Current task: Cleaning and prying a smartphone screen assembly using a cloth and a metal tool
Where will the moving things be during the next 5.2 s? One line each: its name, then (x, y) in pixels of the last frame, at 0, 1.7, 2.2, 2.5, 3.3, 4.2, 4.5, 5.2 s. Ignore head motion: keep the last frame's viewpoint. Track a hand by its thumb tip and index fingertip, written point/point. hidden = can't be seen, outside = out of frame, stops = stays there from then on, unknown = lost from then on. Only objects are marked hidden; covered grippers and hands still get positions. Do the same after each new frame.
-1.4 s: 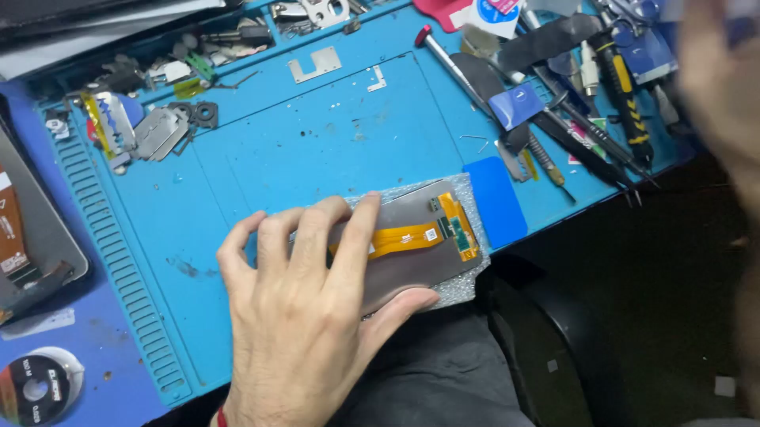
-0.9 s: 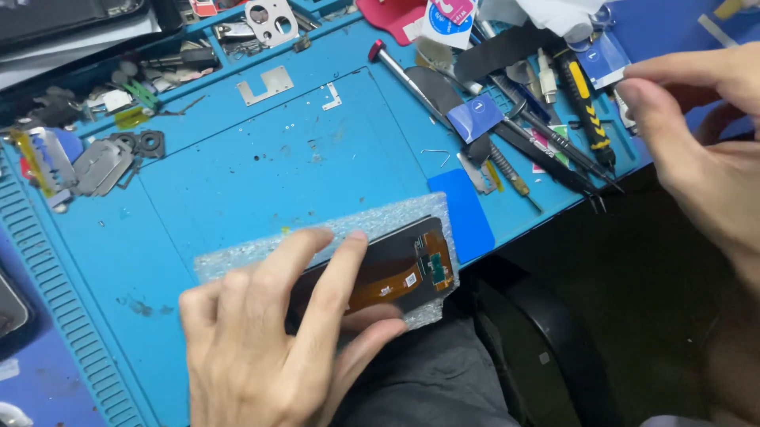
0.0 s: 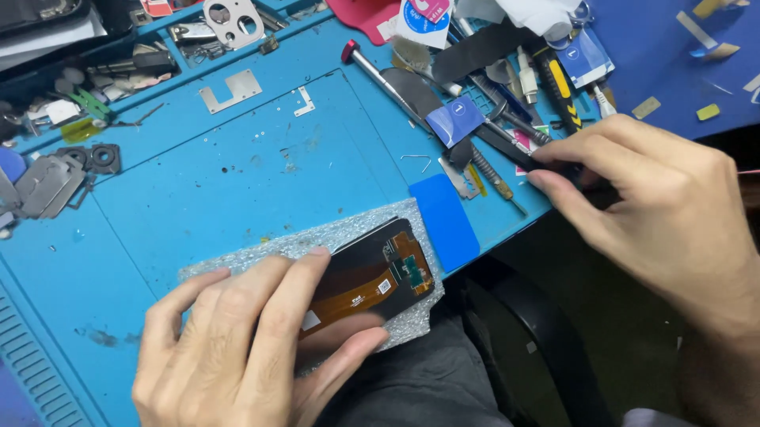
phone screen assembly with orange flex cable: (329, 305) (295, 292) (279, 335) (292, 308) (306, 307) stops
metal pry tool: (544, 142) hidden (549, 217) (553, 211) (481, 219) (493, 227) (481, 224) (469, 226)
left hand: (383, 315)/(320, 255) (380, 339)/(299, 235) (322, 343)/(339, 258) (359, 309)/(341, 238) (413, 288)/(410, 255) (414, 277)/(403, 254) (413, 279)/(397, 257) (410, 281)/(393, 257)
right hand: (532, 171)/(542, 154) (553, 198)/(519, 248) (457, 307)/(506, 283) (481, 297)/(521, 275) (481, 204)/(480, 198) (491, 218)/(448, 231) (477, 231)/(455, 221) (467, 223)/(457, 212)

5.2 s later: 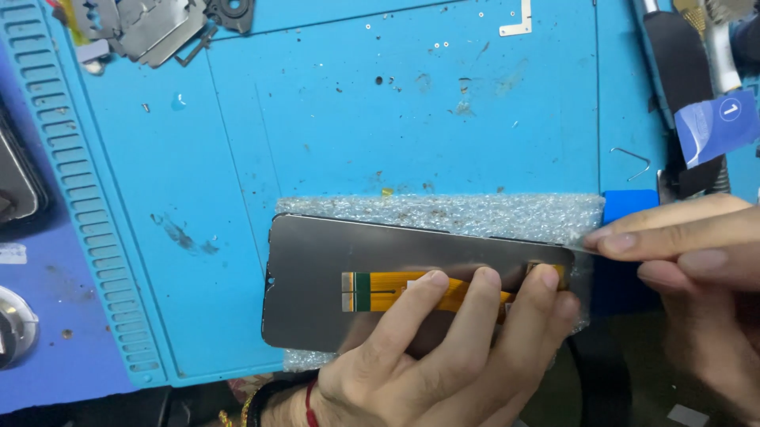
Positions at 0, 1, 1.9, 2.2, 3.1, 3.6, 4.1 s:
phone screen assembly with orange flex cable: (418, 293) (414, 287) (421, 304) (417, 298) (407, 301) (393, 305) (401, 295)
left hand: (572, 319)/(571, 283) (543, 333)/(563, 290) (470, 368)/(402, 236) (466, 361)/(418, 223) (464, 368)/(411, 240) (479, 389)/(368, 149) (475, 373)/(370, 148)
right hand: (669, 267)/(677, 251) (656, 211)/(602, 228) (663, 275)/(658, 253) (670, 293)/(645, 268) (617, 239)/(583, 232) (645, 230)/(602, 229) (660, 251)/(629, 241)

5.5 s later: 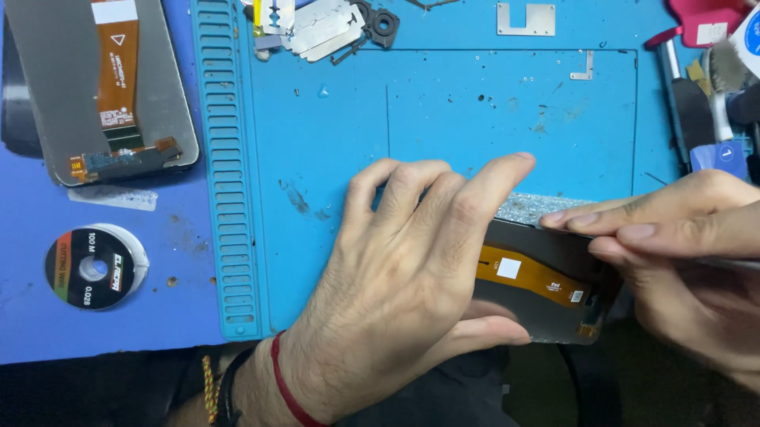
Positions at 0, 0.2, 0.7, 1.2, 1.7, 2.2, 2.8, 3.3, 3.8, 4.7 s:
metal pry tool: (707, 260) (713, 268) (709, 267) (707, 253) (687, 252) (662, 253) (669, 243) (701, 259) (667, 263) (680, 258)
left hand: (529, 350)/(518, 165) (533, 351)/(520, 166) (545, 349)/(524, 169) (548, 353)/(522, 168) (538, 352)/(520, 167) (540, 354)/(520, 167) stops
right hand: (607, 227)/(599, 241) (613, 236)/(614, 242) (599, 243)/(618, 242) (589, 235)/(625, 229) (580, 235)/(576, 240) (563, 235)/(585, 231) (560, 222)/(571, 233) (578, 251)/(599, 236) (554, 244)/(574, 242) (557, 245)/(581, 240)

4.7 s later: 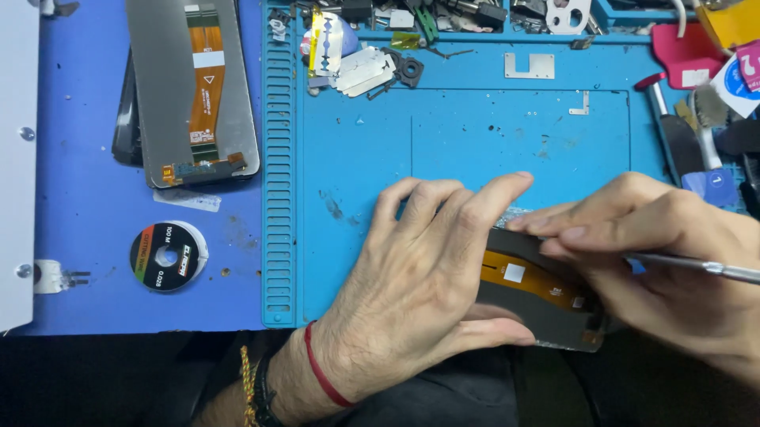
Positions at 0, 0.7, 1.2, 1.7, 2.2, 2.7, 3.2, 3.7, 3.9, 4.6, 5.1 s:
phone screen assembly with orange flex cable: (505, 279) (509, 281) (505, 280) (508, 282) (520, 286) (512, 263) (499, 279) (497, 273) (503, 271) (491, 262) (490, 250)
metal pry tool: (665, 260) (647, 268) (660, 250) (691, 249) (721, 248) (749, 248) (734, 297) (719, 260) (712, 270) (652, 202) (656, 218)
white foam sheet: (520, 273) (520, 273) (520, 273) (530, 274) (539, 273) (526, 257) (518, 255) (521, 248) stops
left hand: (547, 349)/(520, 186) (547, 351)/(520, 188) (544, 353)/(522, 186) (535, 336)/(523, 195) (540, 377)/(536, 202) (536, 339)/(521, 171) (535, 352)/(503, 188) (506, 332)/(486, 173) (494, 330)/(478, 164) (480, 327)/(475, 167) (476, 312)/(460, 149)
right hand: (560, 250)/(580, 244) (546, 261)/(549, 242) (558, 252)/(577, 235) (712, 318)/(679, 291) outside/(721, 202) (728, 207)/(694, 206) (698, 232)/(674, 222) (685, 218)/(659, 209) (677, 216)/(654, 208) (681, 244)/(639, 165) (587, 217)/(595, 206)

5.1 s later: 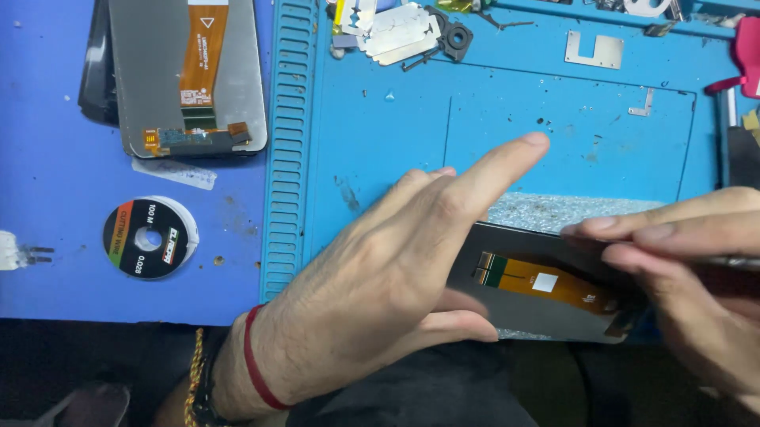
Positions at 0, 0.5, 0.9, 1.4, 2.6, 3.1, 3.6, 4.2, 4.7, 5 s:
phone screen assembly with orange flex cable: (532, 282) (526, 284) (526, 288) (521, 296) (509, 297) (508, 294) (512, 302) stops
metal pry tool: (718, 260) hidden hidden hidden (671, 260) (650, 254) (625, 247) (621, 258) (630, 252) (619, 258)
left hand: (497, 339)/(521, 164) (500, 349)/(514, 164) (478, 305)/(513, 181) (472, 294)/(496, 149) (473, 299)/(483, 146) (473, 298)/(487, 149) (471, 302)/(486, 149) (473, 306)/(490, 149) stops
right hand: (633, 245)/(646, 235) (637, 251)/(653, 254) (627, 251)/(647, 258) (579, 255)/(585, 247) (562, 220)/(548, 229) (576, 218)/(558, 225) (506, 231)/(514, 228) (492, 239)/(530, 237) (499, 238)/(531, 235) (496, 241)/(522, 239)

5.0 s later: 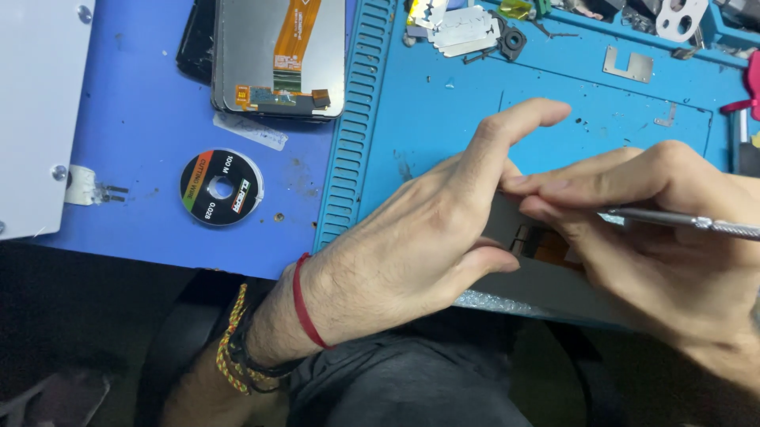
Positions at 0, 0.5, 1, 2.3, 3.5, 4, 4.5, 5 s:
phone screen assembly with orange flex cable: (563, 261) (564, 263) (559, 265) (635, 283) (532, 349) (576, 336) (564, 333) (562, 324)
metal pry tool: (659, 217) (666, 219) (663, 219) hidden (566, 416) (609, 364) (662, 300) (641, 305)
left hand: (516, 271)/(559, 118) (515, 271)/(557, 118) (513, 276)/(556, 119) (550, 259)/(625, 152) (617, 326)/(614, 320) (604, 320)/(608, 318) (575, 287)/(582, 292) (577, 295)/(579, 290)
right hand: (546, 206)/(571, 203) (559, 214)/(571, 207) (543, 203)/(566, 207) (727, 240)/(688, 218) (539, 426)/(542, 420) (650, 377)/(640, 385) (651, 289)/(640, 287) (627, 279)/(597, 285)

